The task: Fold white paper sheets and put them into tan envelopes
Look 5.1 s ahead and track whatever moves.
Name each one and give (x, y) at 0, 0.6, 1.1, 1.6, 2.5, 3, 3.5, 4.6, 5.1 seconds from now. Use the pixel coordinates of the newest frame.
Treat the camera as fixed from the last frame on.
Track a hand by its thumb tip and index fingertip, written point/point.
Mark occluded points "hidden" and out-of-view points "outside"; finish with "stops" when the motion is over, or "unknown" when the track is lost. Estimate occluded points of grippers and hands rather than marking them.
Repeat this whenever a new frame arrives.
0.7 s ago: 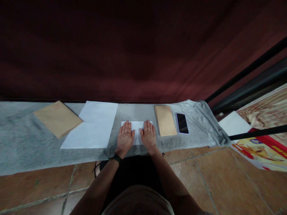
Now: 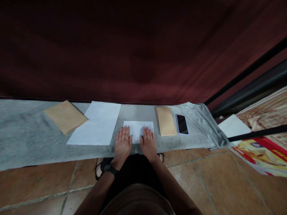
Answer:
left hand: (131, 138)/(129, 129) (135, 142)/(132, 133) (134, 142)/(129, 133) (128, 135)/(126, 131) (126, 137)/(123, 126) (136, 138)/(137, 129) (130, 136)/(126, 127) (130, 145)/(126, 135) (125, 139)/(116, 129)
right hand: (142, 138)/(145, 129) (144, 143)/(149, 133) (147, 144)/(152, 134) (147, 144)/(151, 135) (142, 146)/(139, 148) (136, 135)/(136, 128) (144, 134)/(147, 126) (151, 138)/(152, 133) (152, 129)/(150, 129)

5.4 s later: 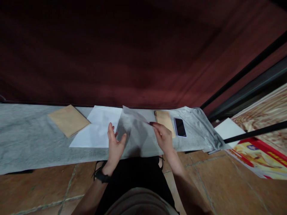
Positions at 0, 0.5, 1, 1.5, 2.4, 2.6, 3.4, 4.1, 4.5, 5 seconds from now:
folded white paper sheet: (137, 118) (139, 141) (141, 140) (141, 137) stops
left hand: (125, 134)/(111, 124) (122, 154)/(131, 148) (130, 144)/(130, 145) (131, 139)/(130, 142) (132, 138)/(130, 141) (132, 138)/(130, 141) (145, 141)/(143, 132) (142, 144)/(142, 135) (137, 144)/(135, 134) (146, 145)/(149, 137)
right hand: (154, 130)/(149, 127) (146, 156)/(142, 154) (152, 147)/(150, 147) (152, 144)/(151, 145) (152, 142)/(152, 143) (149, 141)/(148, 138) (144, 142)/(145, 133) (145, 147)/(146, 138) (148, 149)/(150, 139) (150, 144)/(149, 137)

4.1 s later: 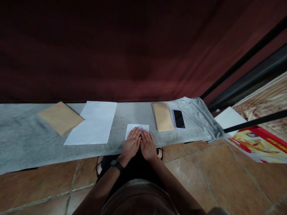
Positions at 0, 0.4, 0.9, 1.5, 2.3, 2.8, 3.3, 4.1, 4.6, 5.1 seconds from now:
left hand: (138, 138)/(138, 130) (133, 139)/(131, 129) (143, 139)/(146, 131) (135, 132)/(135, 125) (133, 129)/(134, 125) (128, 137)/(132, 136) (136, 137)/(138, 128) (128, 136)/(127, 127) (144, 140)/(141, 131) (133, 140)/(129, 131)
right hand: (143, 141)/(143, 133) (145, 143)/(147, 134) (147, 138)/(146, 131) (147, 135)/(146, 129) (145, 127)/(143, 126) (148, 136)/(142, 134) (136, 133)/(134, 126) (142, 135)/(144, 126) (144, 135)/(145, 127) (145, 135)/(146, 127)

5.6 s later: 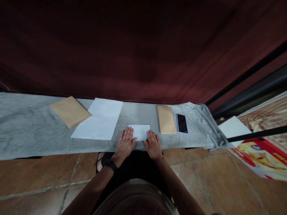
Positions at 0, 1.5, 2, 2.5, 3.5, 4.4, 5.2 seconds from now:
left hand: (136, 139)/(134, 129) (135, 131)/(136, 120) (130, 137)/(134, 134) (140, 142)/(142, 132) (138, 140)/(139, 131) (138, 137)/(139, 129) (132, 137)/(134, 127)
right hand: (146, 141)/(148, 132) (147, 126)/(144, 125) (149, 138)/(143, 137) (142, 138)/(140, 131) (143, 140)/(147, 131) (145, 140)/(148, 131) (133, 138)/(136, 129)

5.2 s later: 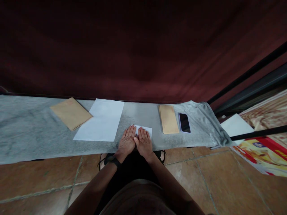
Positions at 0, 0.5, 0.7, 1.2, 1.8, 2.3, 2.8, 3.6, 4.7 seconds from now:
left hand: (134, 138)/(136, 128) (136, 137)/(134, 127) (136, 137)/(134, 127) (147, 145)/(149, 136) (150, 136)/(152, 128) (146, 133)/(147, 125) (139, 146)/(141, 137) (142, 153)/(145, 143) (150, 145)/(151, 136)
right hand: (135, 138)/(138, 130) (145, 139)/(149, 130) (148, 139)/(151, 130) (152, 140)/(151, 133) (152, 140)/(152, 133) (152, 140)/(151, 133) (145, 140)/(142, 133) (142, 130)/(142, 122) (152, 150)/(148, 143)

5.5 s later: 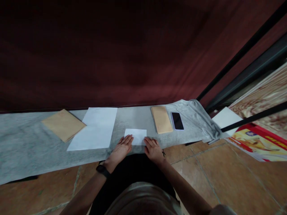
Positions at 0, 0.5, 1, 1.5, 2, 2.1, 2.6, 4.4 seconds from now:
left hand: (130, 146)/(134, 139) (129, 139)/(131, 140) (130, 138)/(127, 130) (135, 139)/(135, 134) (145, 140)/(144, 131) (145, 140)/(143, 131) (138, 143)/(139, 133) unknown
right hand: (145, 148)/(143, 141) (146, 141)/(143, 140) (147, 130)/(146, 128) (140, 142)/(141, 132) (144, 146)/(141, 139) (144, 145)/(142, 138) (144, 142)/(144, 134) (141, 139)/(141, 131)

